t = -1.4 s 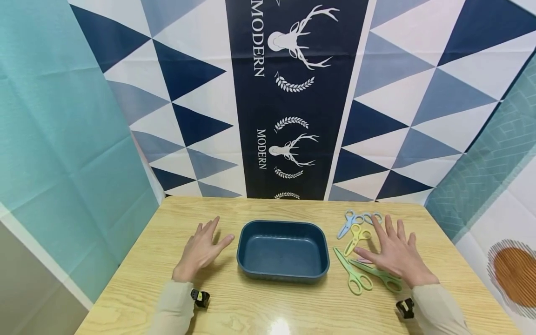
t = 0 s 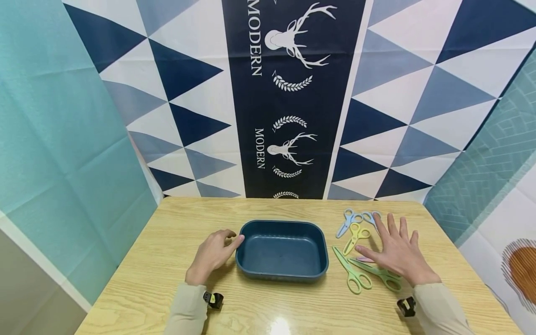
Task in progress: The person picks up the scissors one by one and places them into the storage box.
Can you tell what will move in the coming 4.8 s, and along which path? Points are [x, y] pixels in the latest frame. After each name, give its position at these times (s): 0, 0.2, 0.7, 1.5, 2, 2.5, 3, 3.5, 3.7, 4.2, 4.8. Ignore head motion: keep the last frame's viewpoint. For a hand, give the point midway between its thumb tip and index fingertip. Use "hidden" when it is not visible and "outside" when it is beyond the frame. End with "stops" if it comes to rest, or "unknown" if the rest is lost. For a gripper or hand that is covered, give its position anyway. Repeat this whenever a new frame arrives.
pink scissors: [365, 260] [365, 260] [365, 260] [365, 260] [365, 260] [365, 260] [365, 260] [365, 260] [365, 260] [365, 260] [370, 249]

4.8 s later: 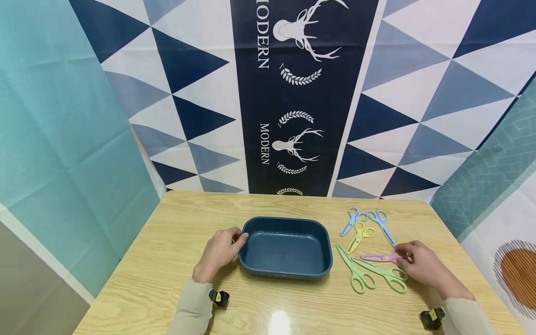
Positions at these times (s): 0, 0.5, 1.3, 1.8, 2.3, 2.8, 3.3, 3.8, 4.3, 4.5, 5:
pink scissors: [386, 258] [387, 258] [387, 258] [389, 255] [394, 251] [393, 244] [390, 242] [384, 235] [379, 234] [379, 233] [373, 230]
right hand: [406, 255] [407, 257] [408, 259] [410, 257] [413, 255] [412, 250] [406, 244] [400, 239] [395, 236] [394, 234] [388, 230]

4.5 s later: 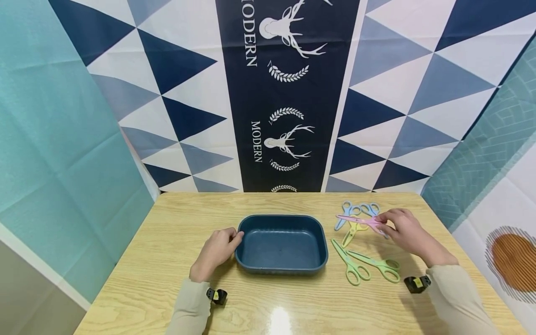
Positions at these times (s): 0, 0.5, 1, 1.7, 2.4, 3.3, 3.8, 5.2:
pink scissors: [363, 221] [357, 219] [349, 218] [340, 215] [330, 214] [317, 216] [309, 217] [293, 218]
right hand: [386, 225] [380, 222] [371, 220] [360, 217] [350, 217] [338, 217] [330, 218] [314, 216]

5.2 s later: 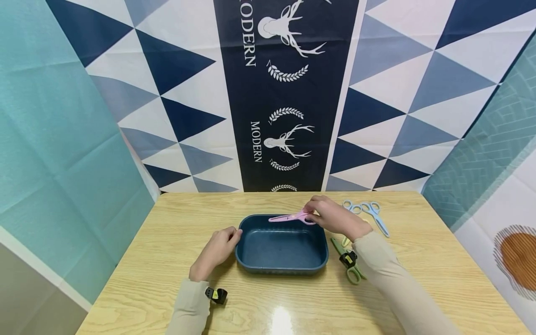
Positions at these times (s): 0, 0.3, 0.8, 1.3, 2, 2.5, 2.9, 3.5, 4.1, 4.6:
pink scissors: [293, 218] [291, 218] [287, 219] [286, 218] [279, 222] [275, 225] [273, 228] [269, 229] [266, 229] [264, 232]
right hand: [314, 216] [311, 215] [307, 215] [305, 214] [298, 217] [293, 218] [290, 221] [285, 222] [282, 223] [279, 225]

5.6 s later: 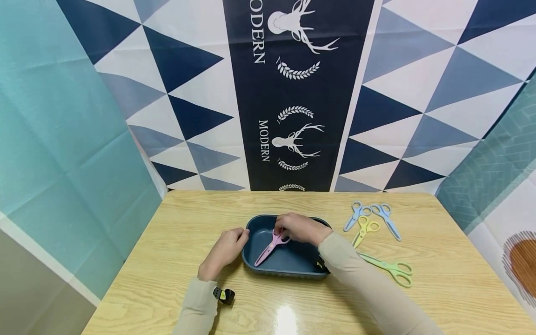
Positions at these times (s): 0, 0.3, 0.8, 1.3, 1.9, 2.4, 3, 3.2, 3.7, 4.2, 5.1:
right hand: [286, 236] [286, 240] [285, 243] [285, 243] [285, 242] [286, 235] [291, 229] [294, 228] [301, 223] [306, 221] [316, 218]

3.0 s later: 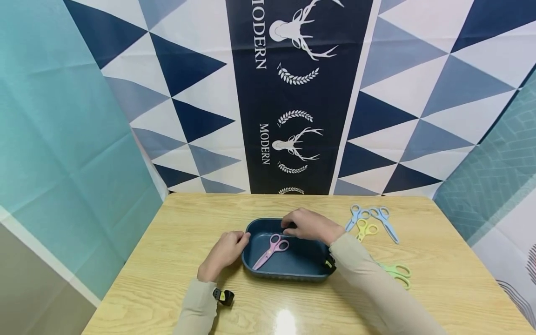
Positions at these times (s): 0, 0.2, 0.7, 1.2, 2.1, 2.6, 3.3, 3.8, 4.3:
right hand: [291, 231] [294, 229] [300, 224] [306, 223] [315, 219] [322, 217] [331, 217] [337, 219] [344, 220]

